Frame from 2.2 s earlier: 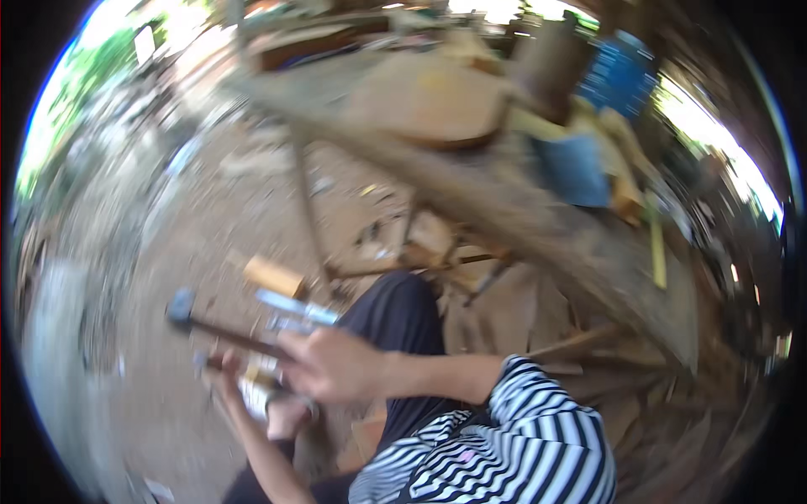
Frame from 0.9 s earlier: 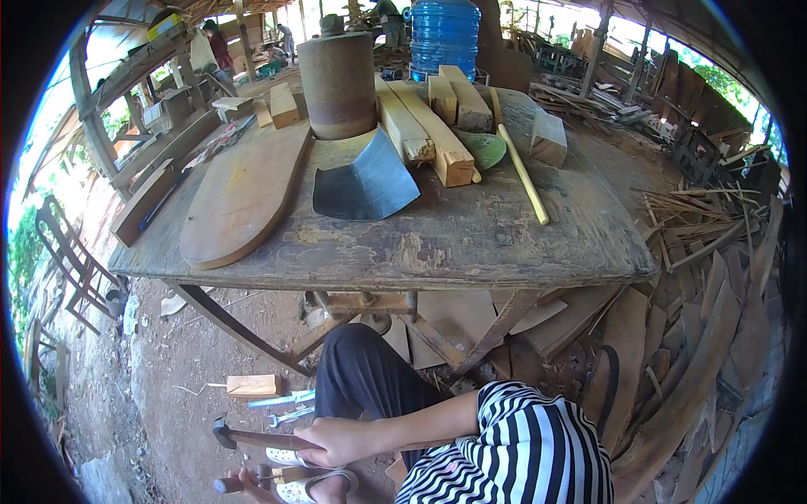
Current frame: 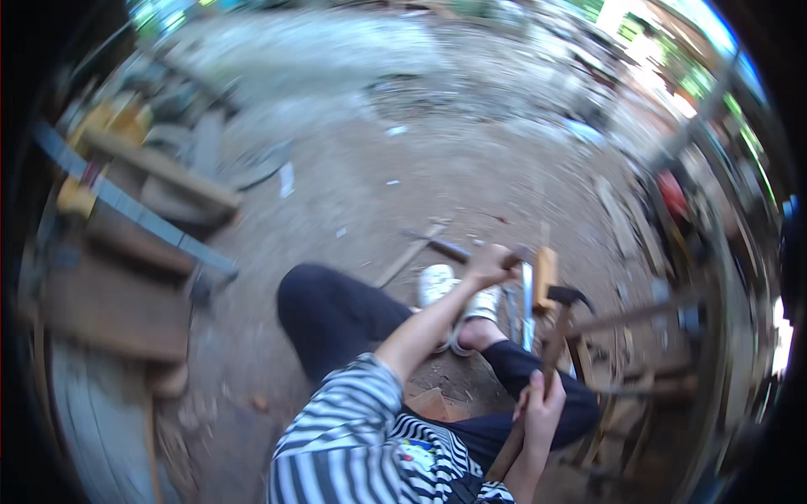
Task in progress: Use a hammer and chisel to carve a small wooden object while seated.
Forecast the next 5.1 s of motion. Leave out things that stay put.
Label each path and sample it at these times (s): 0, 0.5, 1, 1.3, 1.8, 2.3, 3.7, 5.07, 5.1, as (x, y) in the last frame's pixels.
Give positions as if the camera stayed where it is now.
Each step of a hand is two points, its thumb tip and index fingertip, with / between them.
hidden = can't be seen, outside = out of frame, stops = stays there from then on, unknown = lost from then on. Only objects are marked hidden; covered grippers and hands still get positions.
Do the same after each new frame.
claw hammer with wooden handle: (552, 353) (565, 328) (564, 348) (550, 361) (576, 347) (589, 309) (614, 273) (555, 290) (562, 283)
chisel with round wooden handle: (507, 262) (523, 254) (527, 258) (521, 253) (518, 249) (505, 253) (503, 256) stops
left hand: (517, 275)/(509, 269) (535, 266)/(532, 260) (540, 270)/(535, 263) (534, 267)/(530, 260) (528, 263)/(522, 259) (515, 266)/(506, 264) (510, 271)/(498, 273) stops
right hand: (536, 373)/(532, 377) (559, 349)/(557, 362) (556, 364)/(551, 377) (541, 378)/(534, 390) (567, 363)/(562, 374) (576, 345)/(572, 348) (599, 309)/(604, 311) (557, 321)/(566, 320) (560, 318)/(568, 319)

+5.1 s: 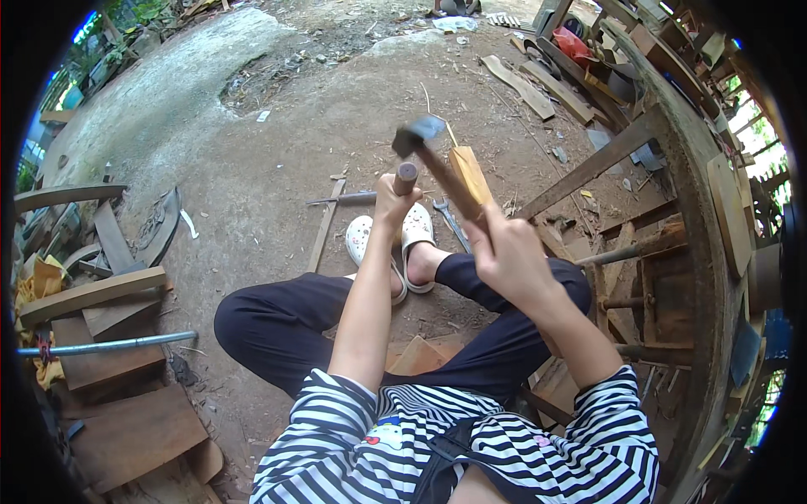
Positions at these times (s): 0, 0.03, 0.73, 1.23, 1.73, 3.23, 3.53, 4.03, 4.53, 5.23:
claw hammer with wooden handle: (456, 192) (461, 180) (458, 206) (454, 190) (478, 177) (525, 277) (516, 273) (514, 271) (541, 198) (465, 191)
chisel with round wooden handle: (403, 184) (403, 183) (399, 182) (407, 186) (403, 182) (384, 173) (378, 171) (376, 169) (405, 173) (403, 175)
left hand: (416, 192)/(412, 192) (416, 192)/(412, 192) (414, 190)/(408, 194) (417, 192)/(412, 193) (417, 192)/(411, 192) (408, 168)/(400, 175) (403, 167)/(393, 173) (400, 168)/(391, 174) (429, 178)/(421, 182) (425, 179)/(418, 184)
right hand: (476, 224)/(487, 217) (478, 220)/(488, 215) (473, 238)/(490, 232) (467, 223)/(483, 216) (488, 221)/(502, 218) (519, 303)/(516, 311) (512, 301)/(509, 308) (510, 296)/(508, 305) (538, 241)/(539, 250) (462, 204)/(476, 203)

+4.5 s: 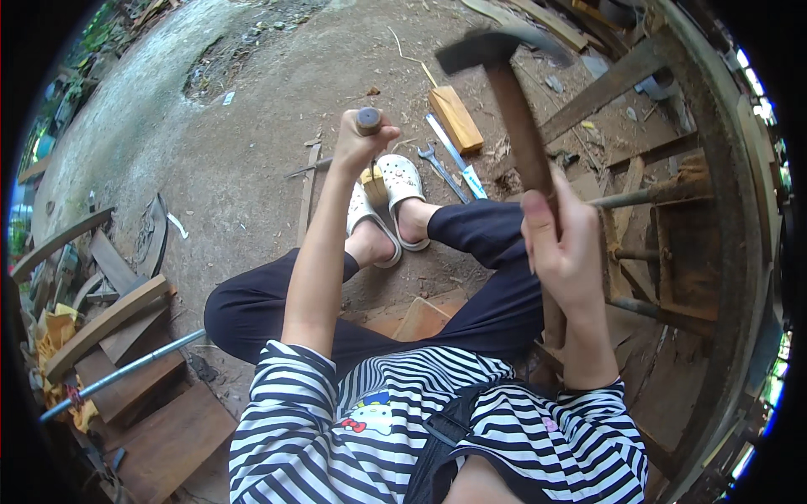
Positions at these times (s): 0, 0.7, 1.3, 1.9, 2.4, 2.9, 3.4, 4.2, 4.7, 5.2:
claw hammer with wooden handle: (526, 145) (423, 151) (451, 139) (491, 195) (466, 171) (470, 188) (472, 142) (394, 150) (409, 131) (599, 185)
chisel with round wooden handle: (368, 131) (368, 134) (367, 137) (366, 148) (356, 109) (303, 155) (360, 121) (355, 123) (357, 124) (348, 131)
left hand: (397, 132)/(388, 138) (393, 133)/(386, 140) (391, 133)/(385, 141) (393, 146)/(381, 153) (383, 106)/(374, 113) (321, 144)/(315, 156) (387, 121)/(378, 129) (382, 124)/(373, 133) (386, 123)/(373, 133) (375, 125)/(367, 136)
right hand: (525, 202)/(530, 209) (421, 168)/(439, 163) (442, 184)/(457, 173) (486, 236)/(489, 240) (463, 205)/(468, 211) (468, 221)/(472, 229) (478, 184)/(484, 187) (407, 170)/(431, 162) (424, 161)/(448, 165) (587, 234)/(578, 235)

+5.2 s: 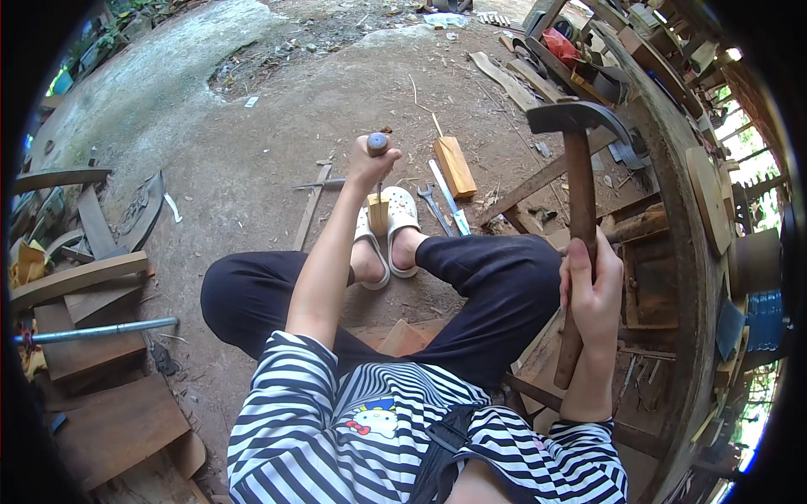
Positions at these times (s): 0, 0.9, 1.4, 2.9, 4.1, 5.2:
claw hammer with wooden handle: (581, 202) (517, 195) (455, 174) (560, 149) (403, 188) (403, 188)
chisel with round wooden handle: (377, 151) (375, 178) (387, 172) (346, 191) (370, 231) (358, 216)
left hand: (401, 151)/(392, 159) (400, 180)/(391, 186) (410, 174)/(396, 182) (376, 188)/(366, 203) (380, 232)/(373, 218) (372, 215)/(366, 204)
right hand: (573, 232)/(564, 241) (520, 240)/(520, 242) (466, 209)/(479, 211) (549, 184)/(547, 189) (400, 219)/(408, 204) (406, 211)/(417, 200)

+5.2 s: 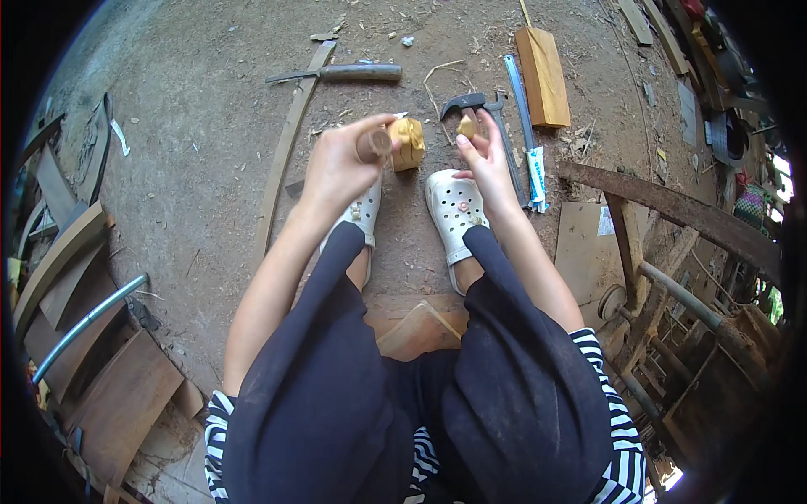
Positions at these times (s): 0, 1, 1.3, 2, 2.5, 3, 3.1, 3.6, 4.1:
chisel with round wooden handle: (373, 144) (315, 146) (316, 150) (296, 161) (316, 150) (360, 107) (355, 103) (352, 106) (355, 97)
small yellow wood block with drawn outline: (406, 144) (402, 143) (397, 154) (399, 164) (402, 164) (400, 170) (400, 170) (400, 170) (401, 162)
small yellow wood chip: (467, 126) (449, 125) stops
left hand: (399, 145)/(391, 120) (361, 140)/(353, 116) (361, 140)/(356, 113) (345, 138)/(345, 111) (382, 121)/(391, 90) (421, 92)/(428, 78) (410, 87)/(417, 69) (405, 84)/(410, 64) (402, 80)/(415, 59)
right hand: (459, 138)/(477, 116) (399, 150)/(408, 132) (396, 161)/(401, 145) (403, 161)/(412, 157) (405, 171)/(417, 140) (401, 176)/(411, 144) (402, 176)/(412, 145) (401, 178)/(410, 145) (461, 151)/(458, 134)

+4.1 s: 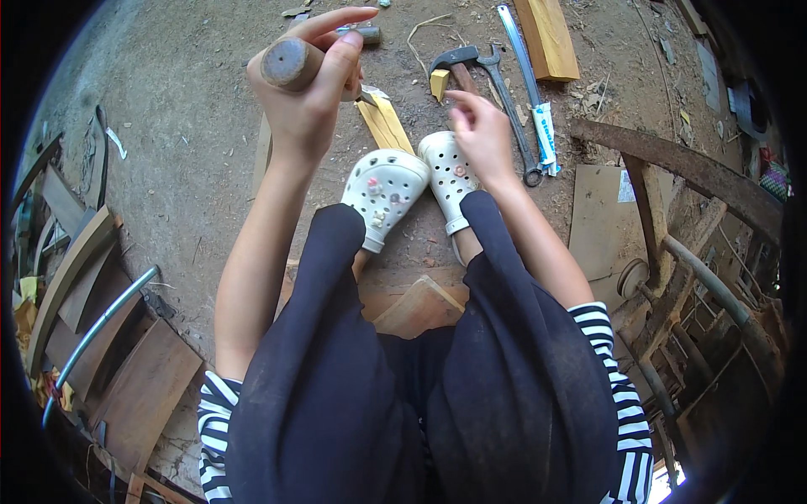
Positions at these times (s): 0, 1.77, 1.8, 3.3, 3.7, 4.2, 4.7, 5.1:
claw hammer with wooden handle: (468, 88) (496, 119) (496, 112) outside hidden (440, 157) (431, 187) (454, 174)
chisel with round wooden handle: (300, 68) (307, 70) (309, 69) (371, 51) (370, 58) (377, 61) (387, 63) (394, 61)
left hand: (349, 40)/(364, 14) (355, 72)/(368, 69) (357, 68)/(368, 66) (405, 58)/(412, 60) (407, 64)/(411, 65) (411, 68)/(413, 71) (414, 69)/(419, 72) (423, 72)/(426, 73)
right hand: (454, 111)/(450, 93) (491, 141)/(484, 147) (493, 144)/(485, 147) (555, 159)/(589, 134) (574, 155)/(613, 125) (509, 190)/(542, 159) (527, 199)/(559, 178) (524, 197)/(558, 156)

